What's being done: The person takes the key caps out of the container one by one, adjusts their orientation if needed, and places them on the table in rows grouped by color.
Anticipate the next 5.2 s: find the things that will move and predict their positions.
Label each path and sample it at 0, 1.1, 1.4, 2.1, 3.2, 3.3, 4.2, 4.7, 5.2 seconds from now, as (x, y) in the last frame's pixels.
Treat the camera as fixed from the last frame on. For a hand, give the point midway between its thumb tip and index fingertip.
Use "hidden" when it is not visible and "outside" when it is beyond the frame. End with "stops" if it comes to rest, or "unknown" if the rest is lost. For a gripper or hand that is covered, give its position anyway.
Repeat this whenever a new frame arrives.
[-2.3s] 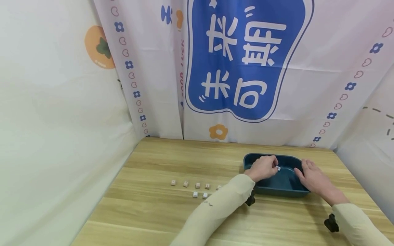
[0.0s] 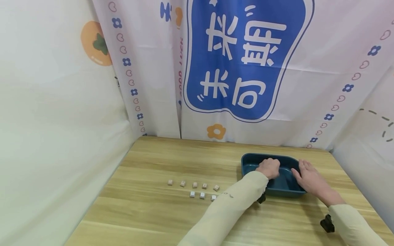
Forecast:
white key cap: hidden (278, 168) (280, 166) (279, 163) (271, 163) (270, 162) (257, 162) (248, 162) (231, 167)
left hand: (271, 172) (272, 168) (273, 167) (274, 163) (266, 165) (265, 164) (253, 163) (244, 163) (227, 168)

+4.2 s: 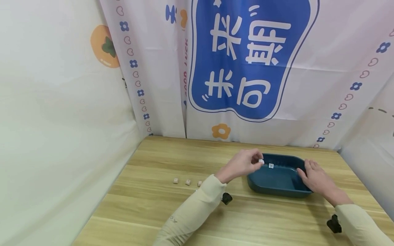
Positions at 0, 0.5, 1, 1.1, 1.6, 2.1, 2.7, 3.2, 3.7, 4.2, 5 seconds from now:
white key cap: (262, 161) (252, 161) (236, 166) (233, 167) (221, 170) (206, 173) (196, 181) (189, 185) (189, 189) stops
left hand: (257, 162) (249, 162) (231, 167) (229, 167) (217, 171) (202, 174) (192, 181) (185, 185) (184, 190) (182, 189) (184, 183)

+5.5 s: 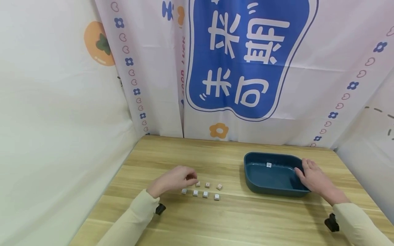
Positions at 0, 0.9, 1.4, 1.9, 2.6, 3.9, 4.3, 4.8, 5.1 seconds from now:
left hand: (192, 182) (217, 177) (228, 172) (243, 167) (254, 162) (265, 163) (266, 163) (266, 167) (266, 168)

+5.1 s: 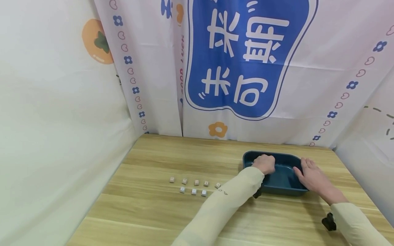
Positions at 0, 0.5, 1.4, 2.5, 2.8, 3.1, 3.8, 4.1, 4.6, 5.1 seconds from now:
white key cap: hidden hidden hidden (267, 160) (265, 158) (262, 157) (254, 158) (252, 159) (243, 163) (236, 166)
left hand: (265, 167) (264, 166) (265, 167) (259, 162) (260, 159) (258, 157) (250, 158) (248, 159) (240, 164) (232, 167)

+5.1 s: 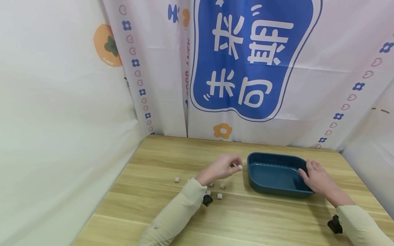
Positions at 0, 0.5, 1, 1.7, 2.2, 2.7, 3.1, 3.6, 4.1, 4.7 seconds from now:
white key cap: (240, 167) (222, 168) (213, 169) (193, 172) (186, 175) (180, 182) (178, 183) (176, 185) stops
left hand: (236, 167) (219, 169) (209, 170) (190, 172) (182, 175) (176, 182) (174, 184) (172, 185) stops

